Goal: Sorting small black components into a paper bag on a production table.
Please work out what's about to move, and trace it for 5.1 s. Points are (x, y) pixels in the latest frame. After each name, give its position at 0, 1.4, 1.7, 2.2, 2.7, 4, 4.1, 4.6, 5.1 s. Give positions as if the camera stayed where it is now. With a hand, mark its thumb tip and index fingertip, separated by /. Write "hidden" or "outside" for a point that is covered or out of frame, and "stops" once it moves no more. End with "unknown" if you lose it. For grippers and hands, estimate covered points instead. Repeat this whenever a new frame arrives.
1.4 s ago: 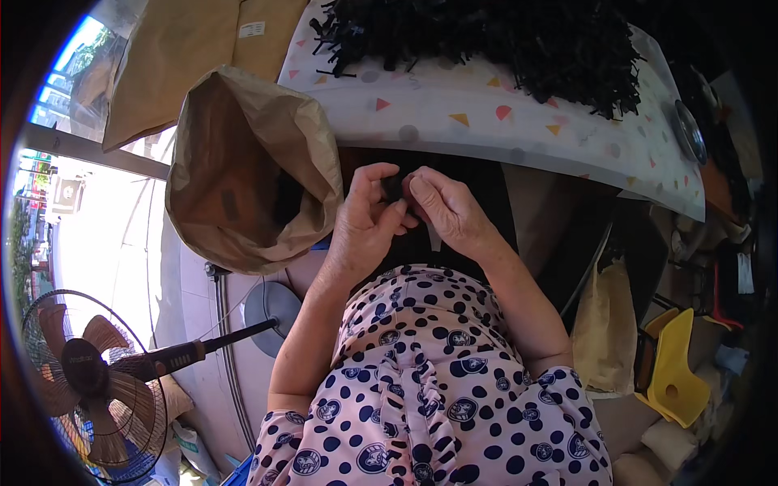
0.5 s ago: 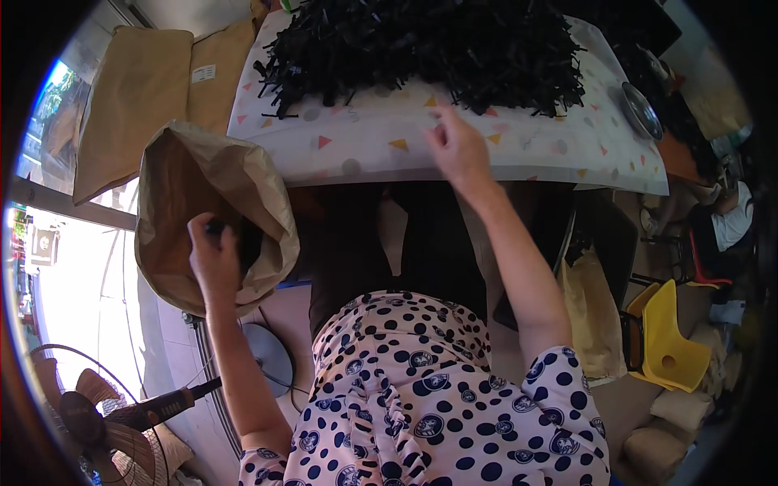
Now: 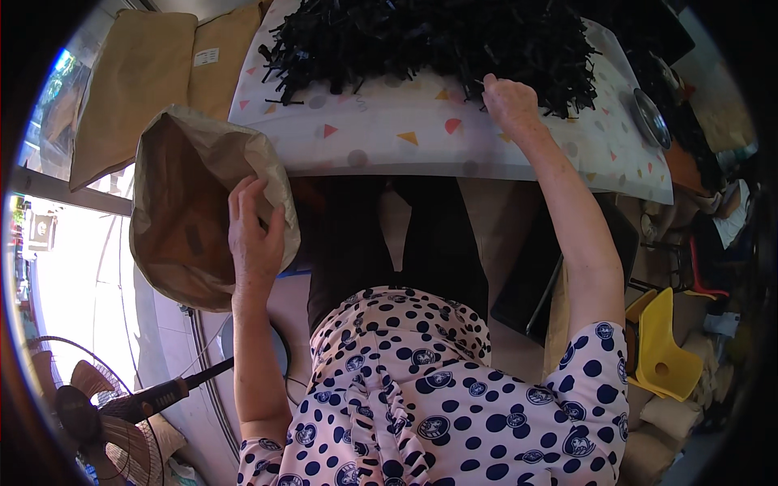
small black component: hidden (353, 200) (349, 195) (325, 185) (364, 224) (345, 198) (343, 193) hidden hidden
thin metal hand tool: hidden (362, 202) (357, 195) (365, 182) (384, 189) (343, 203) (342, 196) (503, 76) (439, 106)
left hand: (277, 209)/(263, 182) (365, 212)/(356, 190) (359, 207)/(348, 187) (332, 188)/(325, 167) (356, 219)/(376, 196) (338, 216)/(341, 187) (338, 210)/(341, 182) (207, 220)/(193, 197) (357, 182)/(335, 145)
right hand: (487, 95)/(496, 91) (368, 202)/(372, 210) (362, 199)/(363, 205) (365, 190)/(359, 193) (374, 204)/(364, 202) (349, 202)/(334, 189) (347, 197)/(331, 187) (489, 74)/(499, 80) (423, 108)/(415, 111)

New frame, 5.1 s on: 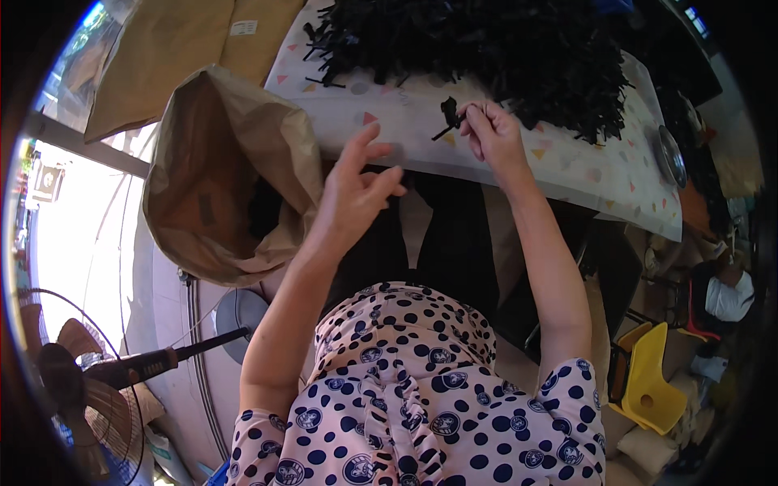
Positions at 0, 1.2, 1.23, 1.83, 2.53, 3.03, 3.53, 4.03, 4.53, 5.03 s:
small black component: (450, 114) (406, 184) (407, 184) (403, 188) (376, 197) (393, 210) (371, 205) (352, 194) hidden hidden
thin metal hand tool: (484, 112) (409, 189) (410, 189) (401, 191) (436, 185) (420, 191) (383, 208) (366, 195) hidden hidden
left hand: (397, 172)/(378, 133) (400, 200)/(405, 167) (401, 200)/(406, 167) (396, 199)/(405, 170) (363, 197)/(369, 170) (400, 226)/(402, 190) (381, 216)/(375, 194) (351, 202)/(344, 182) (254, 192)/(241, 166) (335, 199)/(332, 179)
right hand: (468, 111)/(459, 113) (418, 190)/(404, 173) (418, 190)/(404, 173) (406, 192)/(391, 182) (413, 192)/(404, 194) (403, 207)/(402, 213) (390, 210)/(385, 216) (381, 194)/(380, 193) (523, 125)/(534, 116) (520, 132)/(526, 128)

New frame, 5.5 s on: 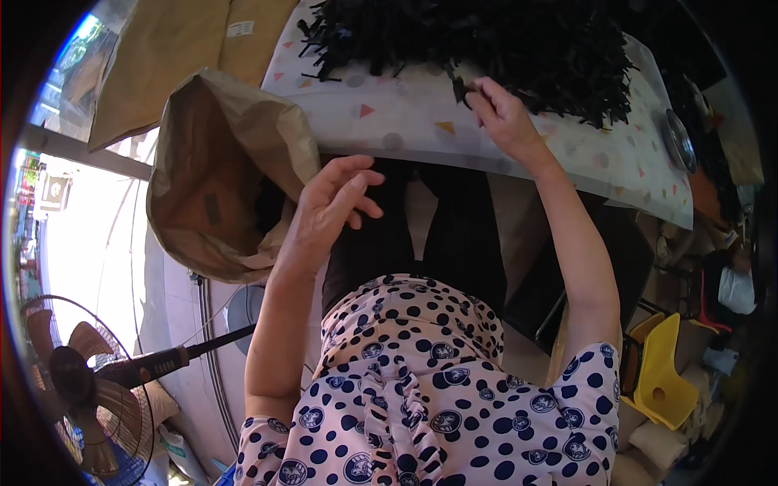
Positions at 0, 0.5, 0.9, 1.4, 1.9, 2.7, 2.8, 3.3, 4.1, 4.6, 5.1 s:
small black component: (461, 91) (393, 228) (398, 246) (385, 214) (378, 217) (361, 197) (373, 205) (381, 220) (370, 226) (368, 227) (353, 217)
thin metal hand tool: hidden hidden hidden hidden (386, 212) (420, 189) (420, 186) (408, 198) (395, 202) (380, 224) (361, 213)
left hand: (360, 180)/(365, 166) (363, 202)/(403, 203) (382, 237)/(403, 222) (386, 230)/(388, 200) (381, 224)/(385, 194) (349, 202)/(351, 171) (360, 209)/(365, 176) (388, 238)/(388, 196) (381, 238)/(377, 206) (379, 237)/(374, 218) (358, 227)/(356, 206)
right hand: (467, 99)/(468, 101) (422, 220)/(405, 203) (420, 240)/(405, 228) (401, 221)/(386, 201) (390, 215)/(379, 193) (394, 202)/(389, 196) (399, 200)/(393, 196) (387, 221)/(392, 220) (375, 218)/(382, 226) (387, 229)/(386, 237) (370, 219)/(367, 220)

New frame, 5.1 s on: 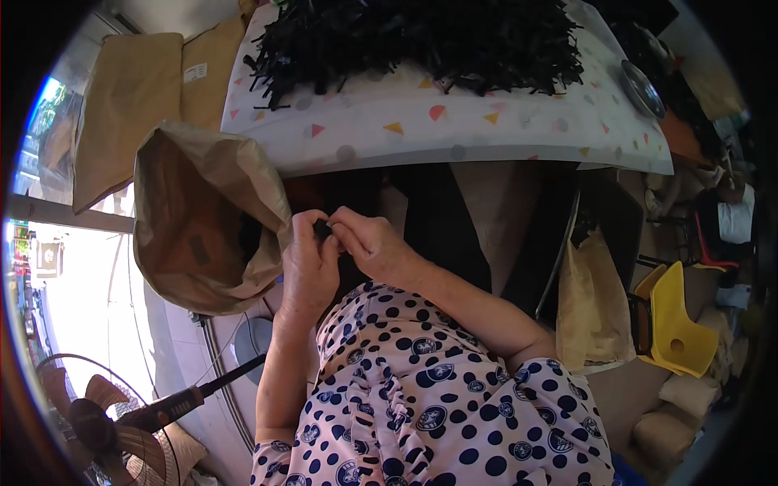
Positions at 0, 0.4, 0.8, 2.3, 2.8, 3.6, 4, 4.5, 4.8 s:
small black component: hidden hidden (457, 88) (344, 221) (345, 211) (332, 220) (332, 229) (323, 225) (320, 225)
thin metal hand tool: (329, 224) hidden hidden (349, 220) (353, 210) (361, 194) (355, 207) (335, 224) (330, 222)
left hand: (329, 237)/(323, 218) (218, 231)/(202, 215) (247, 221)/(235, 204) (348, 232)/(342, 206) (342, 225)/(340, 201) (324, 228)/(321, 197) (340, 242)/(333, 210) (335, 234)/(324, 214) (329, 232)/(321, 214)
right hand: (339, 228)/(336, 230) (457, 96)/(469, 81) (468, 95)/(477, 88) (355, 221)/(342, 204) (349, 217)/(336, 210) (345, 212)/(340, 210) (341, 228)/(339, 228) (341, 226)/(342, 230) (337, 224)/(335, 226)

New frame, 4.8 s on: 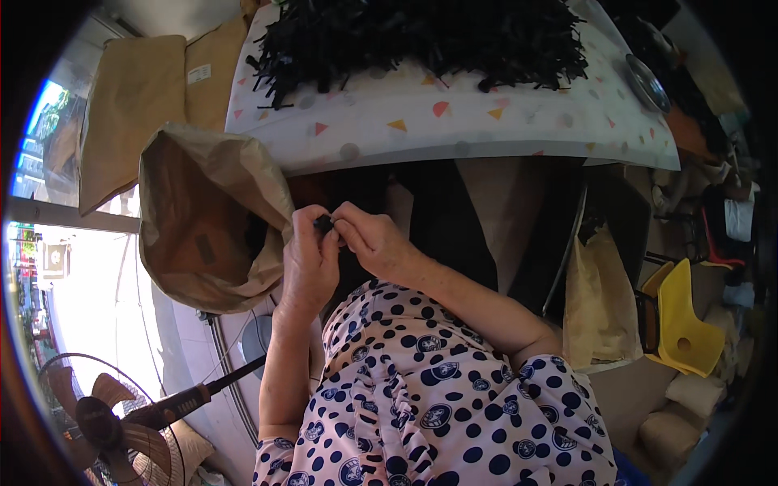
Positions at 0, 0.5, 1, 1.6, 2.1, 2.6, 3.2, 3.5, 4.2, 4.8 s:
small black component: hidden hidden hidden (345, 138) (354, 197) (347, 207) (331, 202) (319, 198) (355, 221) (348, 204)
thin metal hand tool: (333, 220) hidden hidden (357, 110) (366, 170) (356, 207) (339, 194) (375, 179) (371, 186) hidden
left hand: (332, 230)/(324, 213) (211, 239)/(192, 221) (263, 226)/(246, 202) (352, 178)/(316, 133) (371, 214)/(359, 173) (362, 215)/(353, 196) (347, 207)/(333, 190) (326, 204)/(322, 181) (348, 228)/(362, 198) (355, 224)/(351, 193)
right hand: (340, 222)/(339, 225) (486, 101)/(480, 80) (443, 86)/(445, 75) (343, 121)/(345, 126) (351, 185)/(348, 189) (363, 210)/(363, 213) (349, 197)/(345, 202) (359, 190)/(347, 192) (355, 216)/(359, 210) (359, 203)/(352, 203)

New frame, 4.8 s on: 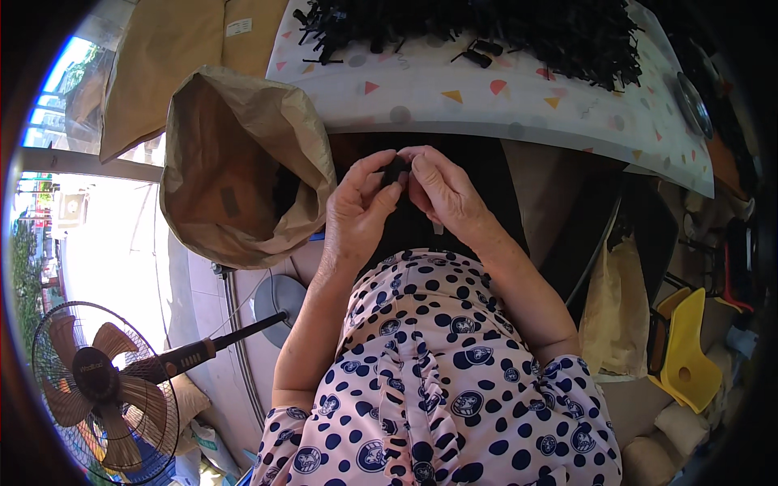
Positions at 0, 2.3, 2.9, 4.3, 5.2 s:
small black component: (478, 58) (399, 207) (377, 195) (398, 200) (385, 178)
thin metal hand tool: hidden hidden hidden (421, 166) (385, 182)
left hand: (399, 191)/(398, 157) (374, 199)/(404, 171) (390, 208)/(376, 183) (395, 204)/(405, 174) (379, 196)/(377, 168)
right hand: (407, 169)/(398, 168) (413, 203)/(390, 184) (394, 200)/(392, 202) (403, 195)/(402, 185) (392, 181)/(375, 171)

